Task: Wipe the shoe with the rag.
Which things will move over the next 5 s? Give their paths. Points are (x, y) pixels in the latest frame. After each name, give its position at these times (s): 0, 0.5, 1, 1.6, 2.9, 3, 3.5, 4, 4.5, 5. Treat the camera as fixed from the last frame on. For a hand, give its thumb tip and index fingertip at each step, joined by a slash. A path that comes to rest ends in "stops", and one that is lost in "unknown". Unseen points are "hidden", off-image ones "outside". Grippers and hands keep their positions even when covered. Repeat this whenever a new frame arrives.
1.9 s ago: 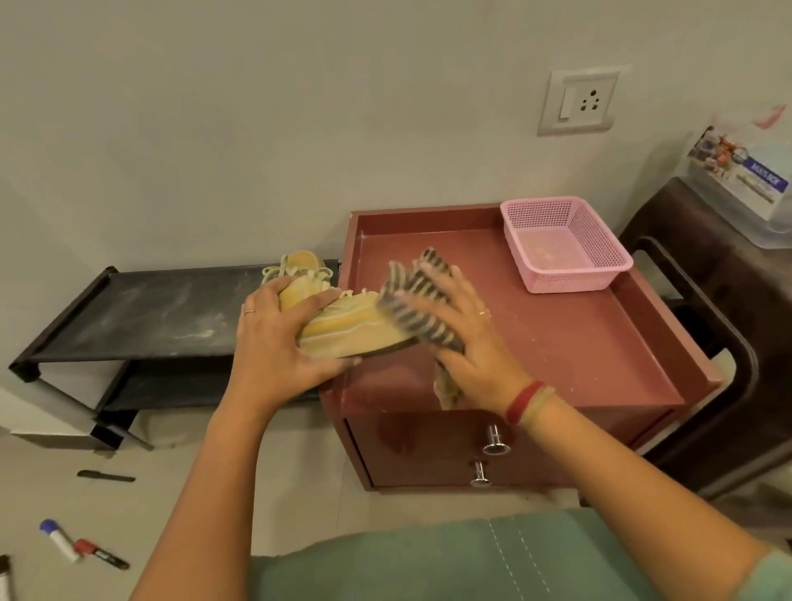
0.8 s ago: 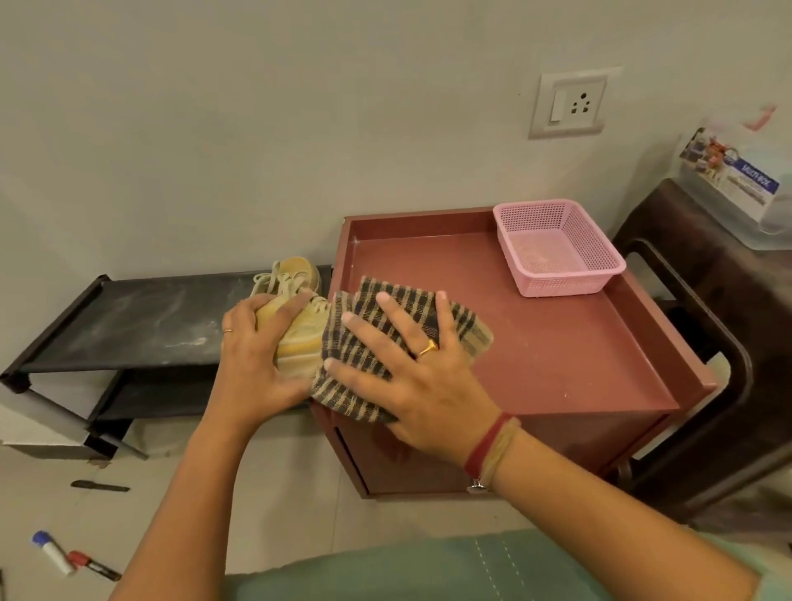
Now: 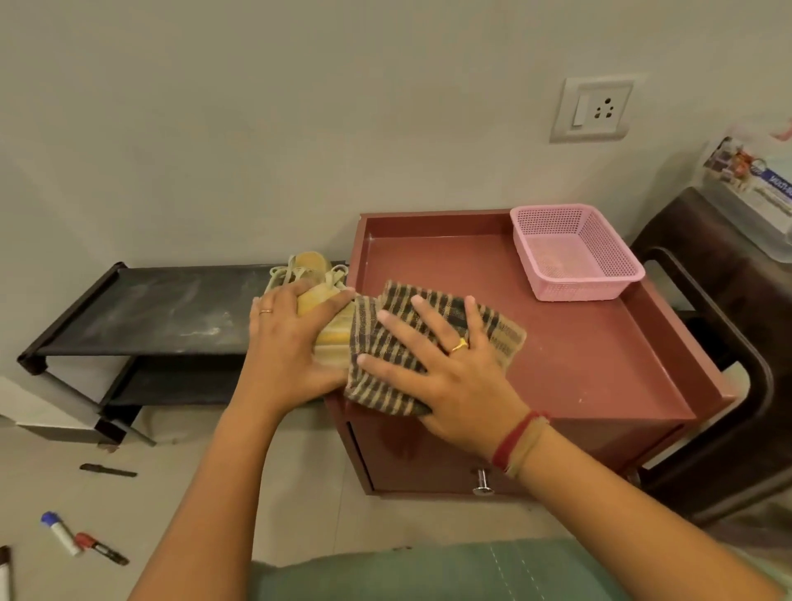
yellow sneaker: (337, 328) (344, 316) (367, 318) (359, 324) (400, 292) (394, 285) (260, 248) (225, 286) (243, 305) (248, 283)
striped rag: (421, 347) (426, 337) (461, 359) (430, 333) (518, 360) (496, 363) (427, 346) (424, 341) stops
left hand: (363, 359)/(349, 292) (378, 348)/(361, 278) (329, 369)/(336, 270) (353, 375)/(336, 287) (376, 361)/(372, 291) (373, 356)/(356, 283) (270, 324)/(213, 243) (226, 339)/(198, 278) (237, 366)/(230, 308) (244, 341)/(237, 279)
right hand: (404, 396)/(365, 352) (408, 360)/(391, 311) (447, 323)/(447, 286) (435, 388)/(388, 327) (533, 345)/(495, 296) (521, 349)/(480, 301) (426, 331)/(422, 278) (390, 359)/(381, 329) (385, 355)/(377, 325) (387, 358)/(375, 324)

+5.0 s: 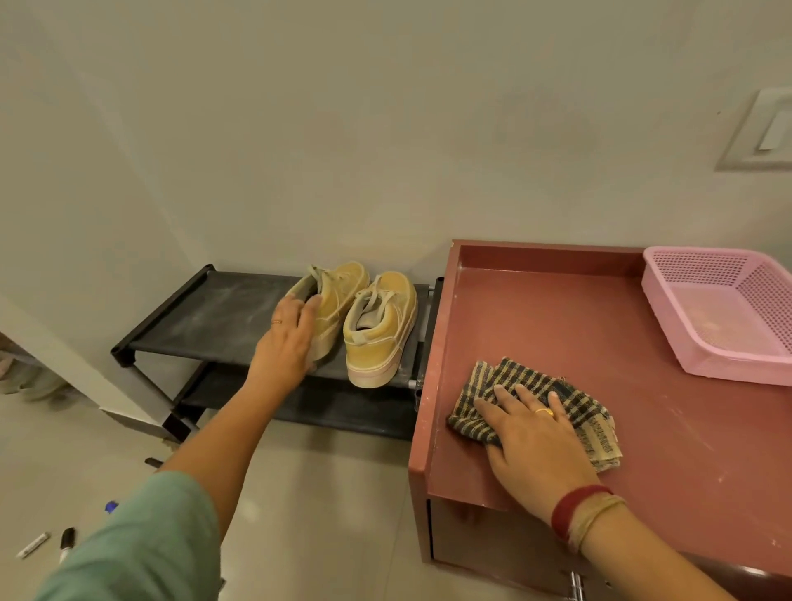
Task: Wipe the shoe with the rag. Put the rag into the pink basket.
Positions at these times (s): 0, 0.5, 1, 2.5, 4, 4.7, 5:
striped rag: (535, 409) (531, 412) (596, 424) (567, 442) (608, 463) (613, 435) (626, 427)
left hand: (315, 370)/(316, 302) (321, 367)/(313, 315) (414, 363)/(395, 309) (544, 370)/(563, 387) (545, 384)/(576, 379) (543, 365)/(574, 372) (607, 442)/(564, 316)
right hand: (485, 427)/(471, 378) (481, 431)/(471, 383) (584, 448)/(528, 400) (584, 452)/(593, 437) (650, 387)/(602, 382) (650, 401)/(677, 366) (675, 399)/(656, 344)

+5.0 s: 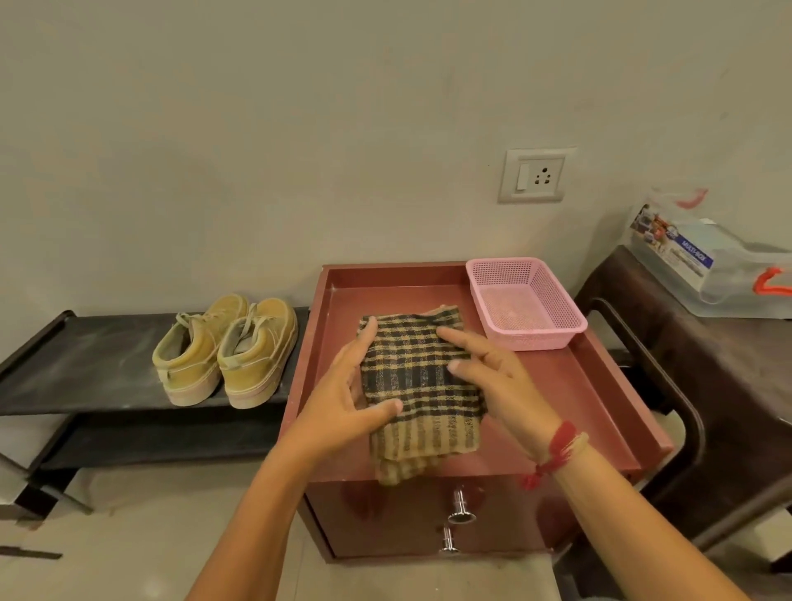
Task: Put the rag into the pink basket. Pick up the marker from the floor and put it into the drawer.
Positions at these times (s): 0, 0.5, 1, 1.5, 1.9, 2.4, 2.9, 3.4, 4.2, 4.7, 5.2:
striped rag: (418, 390) (488, 370) (524, 286) (517, 306) (515, 304) (515, 301) (515, 301) (515, 301) hidden hidden hidden
left hand: (405, 403)/(375, 319) (470, 390)/(461, 330) (525, 304)/(514, 273) (514, 324)/(491, 299) (511, 323)/(486, 305) (459, 346)/(447, 322) (288, 457)/(284, 456) (181, 481)/(187, 472) unknown
right hand: (443, 365)/(433, 330) (498, 379)/(515, 307) (546, 289)/(531, 248) (536, 298)/(524, 295) (536, 314)/(527, 316) (544, 341)/(537, 328) (454, 414)/(454, 391) (437, 397)/(417, 358) outside outside outside

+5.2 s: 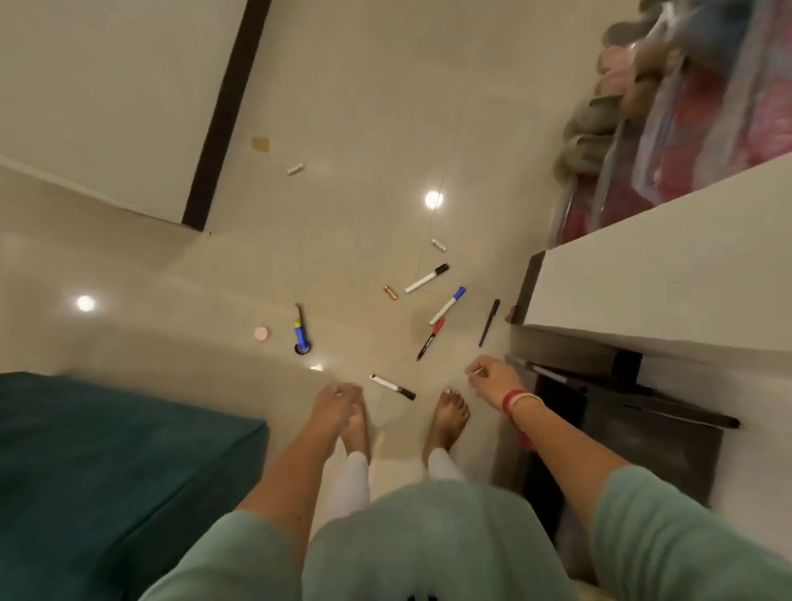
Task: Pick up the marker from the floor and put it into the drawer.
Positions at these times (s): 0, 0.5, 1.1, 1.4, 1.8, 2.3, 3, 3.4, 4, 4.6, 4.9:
white marker with black cap: (392, 387) (388, 385) (374, 365) (371, 349) (383, 335) (370, 334) (346, 343) (349, 332) (358, 322) (356, 311) (354, 307)
black pen: (489, 322) (489, 322) (489, 322) (489, 322) (493, 319) (372, 330) (344, 344) (343, 329) (360, 316) (350, 313) (348, 309)
pen with red cap: (431, 338) (431, 338) (431, 338) (431, 338) (431, 338) (431, 338) (434, 340) (357, 329) (365, 323) (361, 314) (351, 303)
white marker with blue cap: (447, 305) (447, 305) (447, 305) (447, 305) (447, 305) (447, 305) (447, 305) (447, 305) (453, 307) (365, 305) (360, 305)
left hand: (359, 390)/(362, 394) (347, 367)/(349, 372) (366, 349)/(370, 357) (368, 336)/(375, 332) (381, 312)/(390, 323) (386, 315)/(381, 321) (357, 317)/(353, 334) (369, 317)/(364, 321) (375, 309)/(369, 310) (366, 299)/(370, 297) (367, 294)/(366, 289)
right hand: (471, 377)/(465, 376) (400, 392)/(401, 381) (372, 377)/(377, 373) (424, 347)/(425, 349) (483, 335)/(493, 337) (379, 352)/(380, 353) (427, 349)/(430, 353) (360, 342)/(359, 339) (445, 309)/(455, 311) (368, 317)/(368, 314) (390, 308)/(389, 307)

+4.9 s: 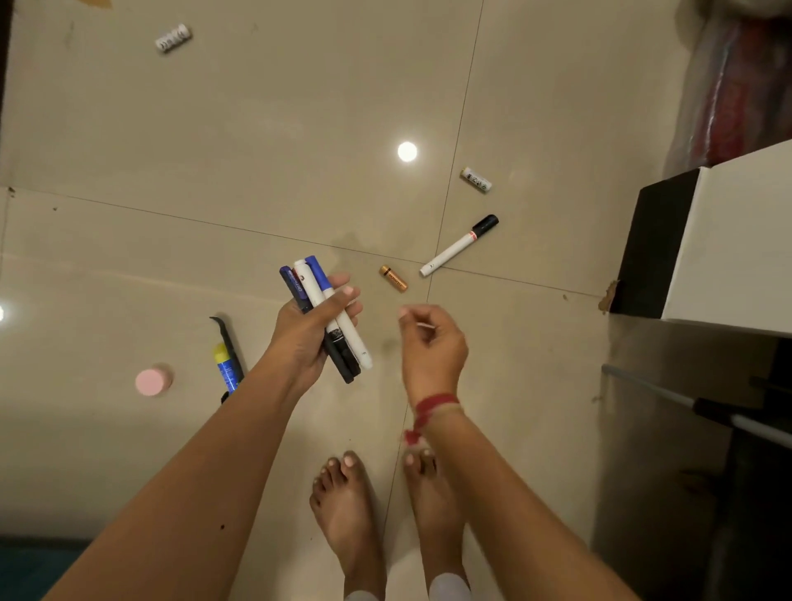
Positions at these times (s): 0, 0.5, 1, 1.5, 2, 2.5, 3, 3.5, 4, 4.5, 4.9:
white marker with black cap: (327, 317) (282, 346) (219, 426) (178, 505) hidden hidden hidden hidden hidden outside outside
black pen: (314, 323) (264, 352) (168, 453) (104, 549) hidden hidden hidden hidden hidden outside hidden
pen with red cap: (319, 310) (274, 341) (199, 425) (149, 506) hidden hidden hidden hidden hidden hidden hidden
white marker with blue cap: (339, 312) (293, 343) (215, 421) (161, 502) hidden hidden hidden hidden hidden outside outside
white marker with black cap and red ring: (459, 245) (460, 256) (227, 414) (182, 493) hidden hidden hidden hidden hidden outside hidden
left hand: (353, 288)/(349, 277) (317, 308)/(298, 318) (258, 398)/(256, 393) (188, 455)/(184, 458) unknown
right hand: (404, 313)/(402, 312) (447, 269)/(464, 263) (243, 443)/(233, 444) (278, 498)/(255, 496) unknown

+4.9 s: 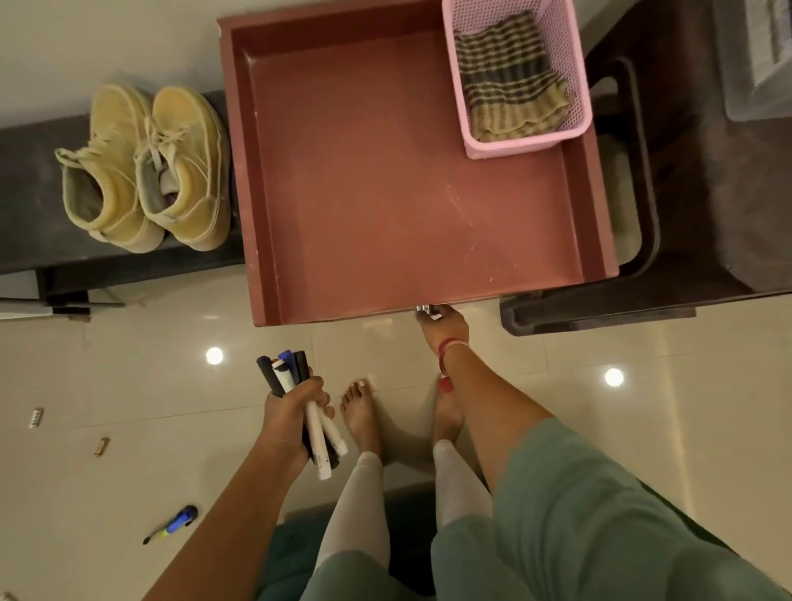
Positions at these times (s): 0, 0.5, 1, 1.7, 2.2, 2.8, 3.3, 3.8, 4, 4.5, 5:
white marker with black cap: (303, 411) (299, 398) (329, 399) (373, 390) (374, 384) (394, 385) (404, 372) (464, 345) (494, 316) (499, 307) (495, 317)
black pen: (280, 394) (280, 380) (309, 384) (354, 379) (351, 368) (374, 377) (378, 370) (369, 372) (363, 366) (367, 367) (386, 371)
pen with red cap: hidden hidden hidden hidden (359, 369) (382, 374) (382, 388) (363, 371) (357, 366) (362, 370) (379, 377)
white marker with blue cap: (314, 404) (312, 391) (338, 394) (371, 377) (368, 368) (390, 369) (390, 372) (379, 371) (372, 368) (380, 366) (396, 366)
white marker with black cap and red ring: (312, 415) (310, 404) (345, 415) (392, 393) (484, 341) (500, 310) stops
red-brown drawer with metal knob: (429, 309) (430, 349) (439, 365) stops
left hand: (325, 391)/(318, 377) (320, 381)/(315, 373) (350, 383)/(345, 377) (383, 352)/(389, 361) (389, 338)/(385, 353) (401, 358)/(406, 355) (400, 359)/(403, 345) (395, 355)/(392, 345) (387, 346)/(384, 341) (378, 344)/(386, 340) (396, 349)/(402, 342)
right hand: (418, 308)/(422, 313) (458, 375)/(471, 368) (469, 393)/(476, 367) (382, 413)/(392, 396) (483, 356)/(479, 352) (506, 331)/(510, 298) (450, 349)/(455, 339) (456, 359)/(463, 346) (491, 329)/(499, 325) (509, 314)/(517, 301) (385, 382)/(391, 365)

